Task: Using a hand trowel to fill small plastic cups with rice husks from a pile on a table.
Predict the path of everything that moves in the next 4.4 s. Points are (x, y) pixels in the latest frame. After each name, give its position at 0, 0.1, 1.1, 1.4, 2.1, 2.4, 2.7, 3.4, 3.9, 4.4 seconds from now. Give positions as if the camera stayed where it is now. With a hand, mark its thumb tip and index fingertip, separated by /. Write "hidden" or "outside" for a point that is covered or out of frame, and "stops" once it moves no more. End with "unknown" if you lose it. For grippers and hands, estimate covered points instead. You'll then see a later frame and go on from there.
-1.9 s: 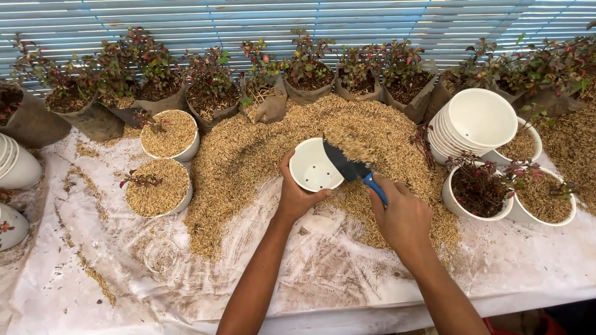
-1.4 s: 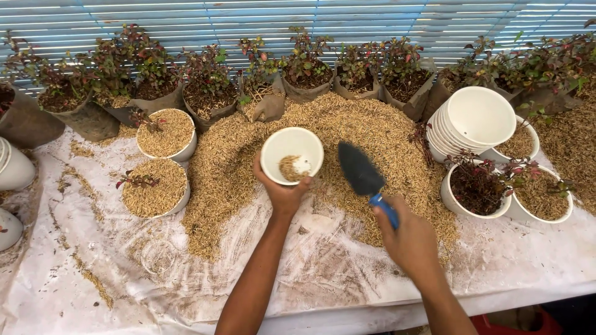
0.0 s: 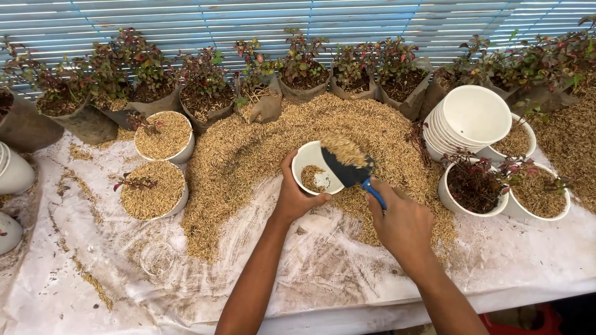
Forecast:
black hand trowel with blue handle: (356, 174) (353, 169) (344, 161) (353, 164) (354, 161) (356, 161) (353, 163) (354, 166) (342, 170) (345, 166)
right hand: (368, 199)/(370, 185) (369, 196)/(370, 183) (334, 173)/(327, 167) (343, 174)/(340, 173) (345, 168)/(344, 165) (348, 171)/(346, 169) (343, 173)/(341, 169) (343, 175)/(340, 173) (333, 175)/(332, 171) (339, 174)/(338, 171)

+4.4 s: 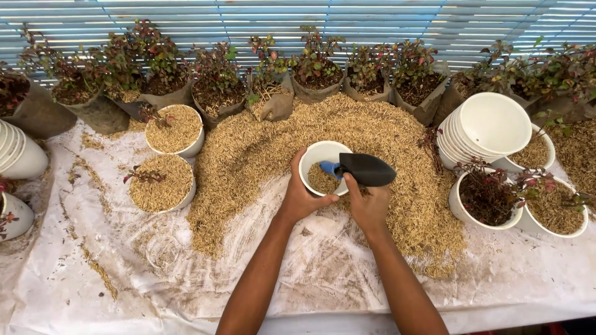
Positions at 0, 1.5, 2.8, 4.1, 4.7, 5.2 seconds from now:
black hand trowel with blue handle: (356, 169) (362, 171) (361, 173) (357, 171) (368, 171) (359, 172)
right hand: (349, 178)/(348, 174) (352, 178)/(349, 172) (355, 183)/(350, 175) (351, 180)/(347, 172) (362, 181)/(362, 169) (357, 186)/(350, 180)

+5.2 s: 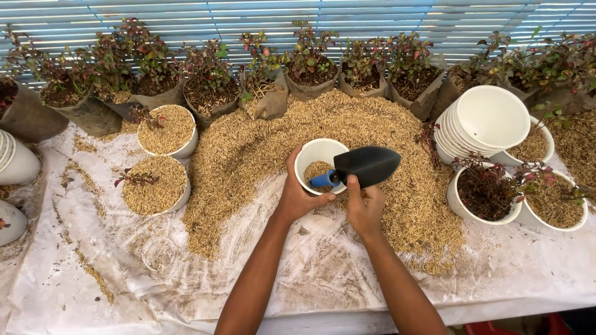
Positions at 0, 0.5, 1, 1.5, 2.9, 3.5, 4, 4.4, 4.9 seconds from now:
right hand: (352, 184)/(345, 178) (351, 183)/(345, 176) (349, 179)/(348, 168) (340, 179)/(339, 175) (345, 177)/(345, 167) (339, 179)/(339, 170) (339, 179)/(337, 168) (346, 176)/(342, 166) (345, 178)/(343, 170)

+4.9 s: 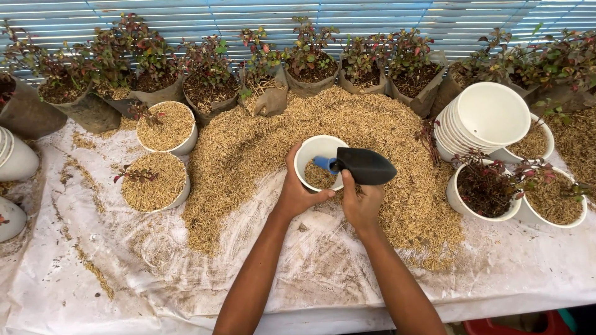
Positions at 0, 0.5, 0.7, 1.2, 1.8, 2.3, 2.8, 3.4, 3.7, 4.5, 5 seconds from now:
small white plastic cup: (322, 164) (322, 163) (322, 163) (322, 163) (323, 164) (323, 164) (307, 157) (281, 155) (283, 155) (318, 163) (299, 154)
black hand trowel with blue handle: (354, 166) (361, 166) (362, 166) (354, 167) (360, 166) (388, 162) (401, 162) (335, 191) (337, 182) (354, 162) (364, 192)
left hand: (334, 195)/(298, 143) (332, 195)/(297, 143) (333, 195)/(296, 143) (335, 197)/(298, 143) (333, 196)/(297, 143) (332, 196)/(297, 143) (323, 186)/(272, 143) (308, 175)/(245, 152) (311, 177)/(248, 153) (332, 194)/(294, 148) (315, 179)/(267, 147)
right hand: (344, 175)/(343, 167) (352, 173)/(348, 167) (353, 175)/(349, 167) (346, 179)/(338, 174) (353, 174)/(350, 166) (385, 167)/(379, 157) (383, 186)/(392, 158) (345, 212)/(341, 201) (344, 199)/(344, 189) (367, 186)/(368, 170) (375, 215)/(377, 199)

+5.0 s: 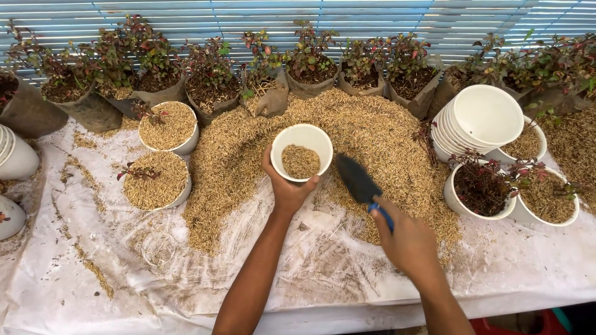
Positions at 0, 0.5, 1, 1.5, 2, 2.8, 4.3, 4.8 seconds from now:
small white plastic cup: (302, 154) (299, 153) (311, 159) (321, 163) stops
black hand trowel with blue handle: (365, 191) (340, 186) (374, 174) (352, 155) (371, 123) (389, 150) (366, 155) (363, 155)
left hand: (317, 177)/(270, 146) (317, 176)/(263, 147) (324, 186)/(279, 146) (336, 193)/(298, 147) (334, 193)/(297, 145) stops
right hand: (376, 213)/(377, 198) (345, 202)/(346, 196) (385, 196)/(389, 183) (368, 185)/(367, 168) (370, 153)/(366, 139) (375, 162)/(369, 165) (354, 163)/(356, 152) (350, 164)/(350, 157)

